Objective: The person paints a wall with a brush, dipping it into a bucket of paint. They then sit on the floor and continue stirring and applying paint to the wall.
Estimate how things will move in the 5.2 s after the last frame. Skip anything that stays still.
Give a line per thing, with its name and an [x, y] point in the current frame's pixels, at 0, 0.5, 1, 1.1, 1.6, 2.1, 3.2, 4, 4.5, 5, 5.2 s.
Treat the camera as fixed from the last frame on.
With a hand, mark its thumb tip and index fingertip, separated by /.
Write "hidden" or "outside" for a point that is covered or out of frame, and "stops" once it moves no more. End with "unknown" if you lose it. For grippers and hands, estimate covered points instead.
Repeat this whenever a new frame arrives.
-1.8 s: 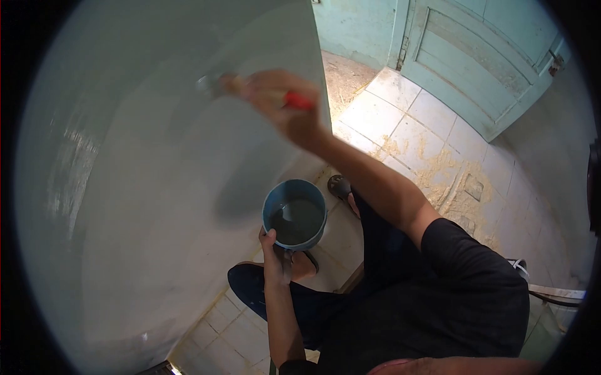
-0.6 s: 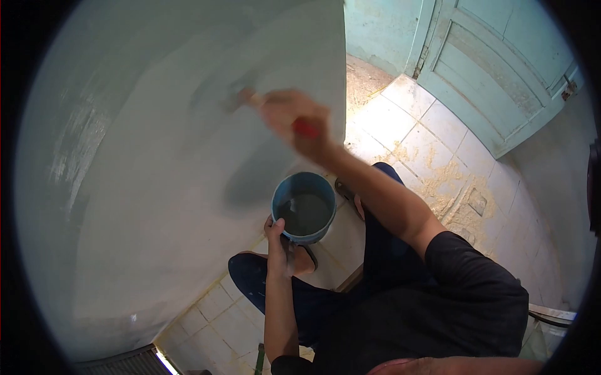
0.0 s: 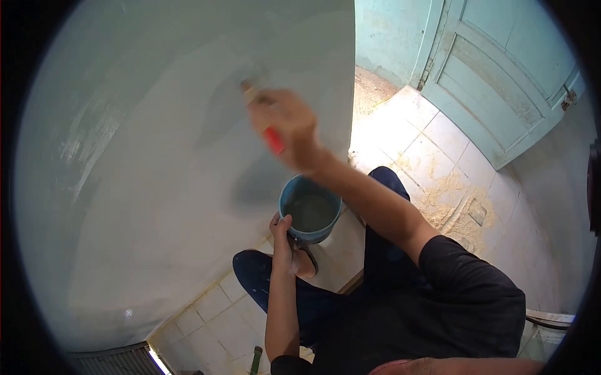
paintbrush with red-tipped wooden handle: [256, 105] [302, 68] [203, 132] [175, 176] [333, 30] [161, 157] [124, 206] [154, 108] [286, 1] [165, 137] [121, 238]
small blue paint bucket: [310, 208] [306, 206] [306, 213] [311, 205] [305, 207] [303, 212] [308, 202] [302, 209] [301, 211] [297, 214] [301, 202]
left hand: [286, 216]/[284, 211] [282, 217]/[282, 210] [284, 216]/[283, 210] [283, 216]/[284, 208] [281, 219]/[281, 212] [282, 219]/[284, 210] [280, 218]/[281, 211] [277, 218]/[278, 211] stops
right hand: [258, 118]/[255, 109] [298, 72]/[299, 68] [206, 141]/[198, 140] [181, 187]/[172, 187] [329, 28]/[331, 22] [166, 169]/[157, 170] [134, 207]/[124, 210] [162, 121]/[154, 124] outside [170, 145]/[159, 149] [131, 233]/[124, 239]

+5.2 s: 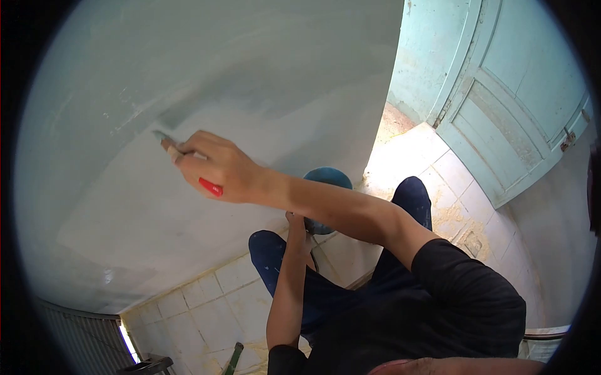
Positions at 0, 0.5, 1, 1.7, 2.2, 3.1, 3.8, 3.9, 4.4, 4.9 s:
paintbrush with red-tipped wooden handle: [181, 160] [359, 72] [212, 157] [251, 142] [318, 109] [333, 182] [326, 190] [329, 185] [334, 184] [329, 187]
left hand: [300, 203]/[301, 200] [305, 201]/[297, 201] [308, 205]/[307, 204] [305, 201]/[297, 202] [304, 201]/[292, 205] [310, 201]/[291, 201] stops
right hand: [192, 161]/[187, 161] [357, 70]/[356, 70] [214, 167]/[207, 162] [251, 155]/[247, 148] [315, 116]/[315, 112] [329, 185]/[331, 182] [325, 194]/[325, 189] [326, 190]/[328, 186] [331, 188]/[333, 184] [329, 191]/[329, 187]

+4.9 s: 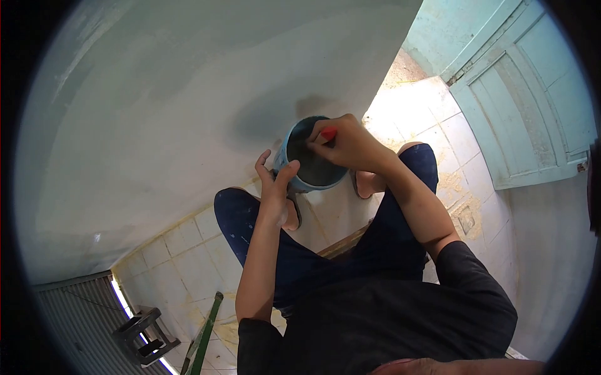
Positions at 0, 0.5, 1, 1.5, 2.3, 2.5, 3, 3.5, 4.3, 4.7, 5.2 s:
paintbrush with red-tipped wooden handle: [316, 142] [318, 152] [322, 142] [322, 134] [324, 128] [326, 126] [324, 133] [344, 115] [346, 123] [333, 132] [419, 70]
right hand: [315, 148]/[316, 142] [314, 157]/[313, 151] [317, 148]/[317, 143] [312, 143]/[319, 134] [314, 139]/[328, 131] [316, 131]/[329, 126] [317, 143]/[325, 136] [335, 113]/[341, 114] [342, 132]/[343, 129] [329, 139]/[330, 135] [411, 65]/[417, 60]

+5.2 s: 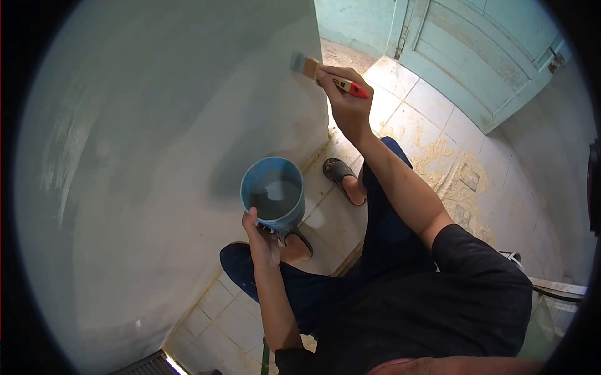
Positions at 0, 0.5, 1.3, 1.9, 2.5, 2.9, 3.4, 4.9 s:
paintbrush with red-tipped wooden handle: [328, 77] [317, 48] [304, 57] [298, 70] [291, 84] [315, 55] [321, 50] [244, 137]
left hand: [248, 209]/[256, 201] [255, 206]/[265, 197] [257, 205]/[269, 198] [256, 205]/[266, 197] [254, 207]/[262, 199] [255, 208]/[265, 198] [255, 207]/[264, 199] [253, 208]/[261, 201]
right hand: [318, 77]/[322, 68] [307, 51]/[310, 41] [297, 60]/[297, 50] [296, 73]/[296, 63] [284, 89]/[283, 78] [308, 58]/[310, 49] [313, 50]/[314, 39] [246, 147]/[237, 141]

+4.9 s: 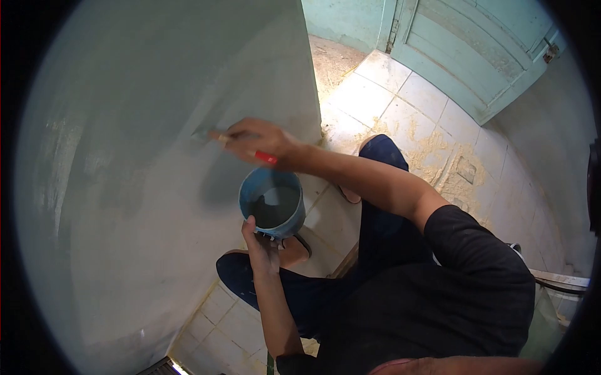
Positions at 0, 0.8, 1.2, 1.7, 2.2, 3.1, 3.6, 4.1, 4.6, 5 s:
paintbrush with red-tipped wooden handle: [233, 144] [318, 59] [220, 130] [192, 185] [307, 49] [224, 104] [309, 49] [201, 178] [208, 180] [278, 94]
small blue paint bucket: [271, 202] [259, 208] [258, 210] [264, 216] [267, 209] [251, 217] [242, 236] [241, 245] [236, 251] [236, 247]
left hand: [247, 216]/[255, 207] [236, 229]/[245, 216] [235, 229]/[245, 220] [239, 225]/[246, 219] [245, 223]/[252, 218] [229, 236]/[242, 225] [221, 263]/[233, 243] [222, 269]/[235, 251] [216, 275]/[229, 256] [218, 272]/[229, 254]
right hand: [236, 155]/[226, 149] [312, 59]/[310, 50] [220, 135]/[213, 126] [202, 197]/[187, 194] [304, 49]/[303, 41] [224, 114]/[219, 106] [306, 50]/[302, 43] [208, 191]/[194, 181] [216, 186]/[203, 184] [274, 96]/[269, 85]

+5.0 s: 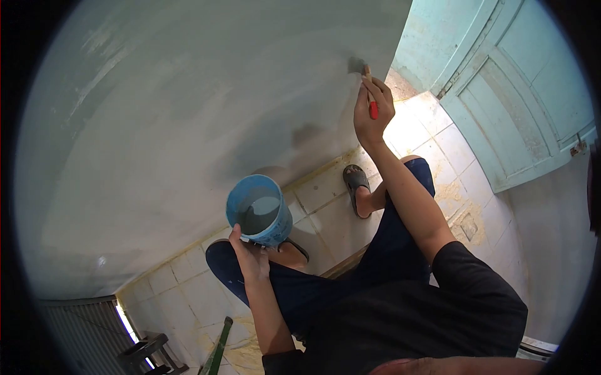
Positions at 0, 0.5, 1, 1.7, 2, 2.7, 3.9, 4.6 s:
paintbrush with red-tipped wooden handle: [367, 87] [264, 132] [267, 132] [277, 115] [212, 168] [326, 92] [306, 95] [215, 123]
right hand: [362, 87]/[363, 76] [262, 144]/[255, 131] [269, 144]/[261, 136] [274, 120]/[268, 108] [215, 170]/[201, 164] [321, 89]/[315, 78] [303, 93]/[298, 79] [213, 133]/[203, 123]

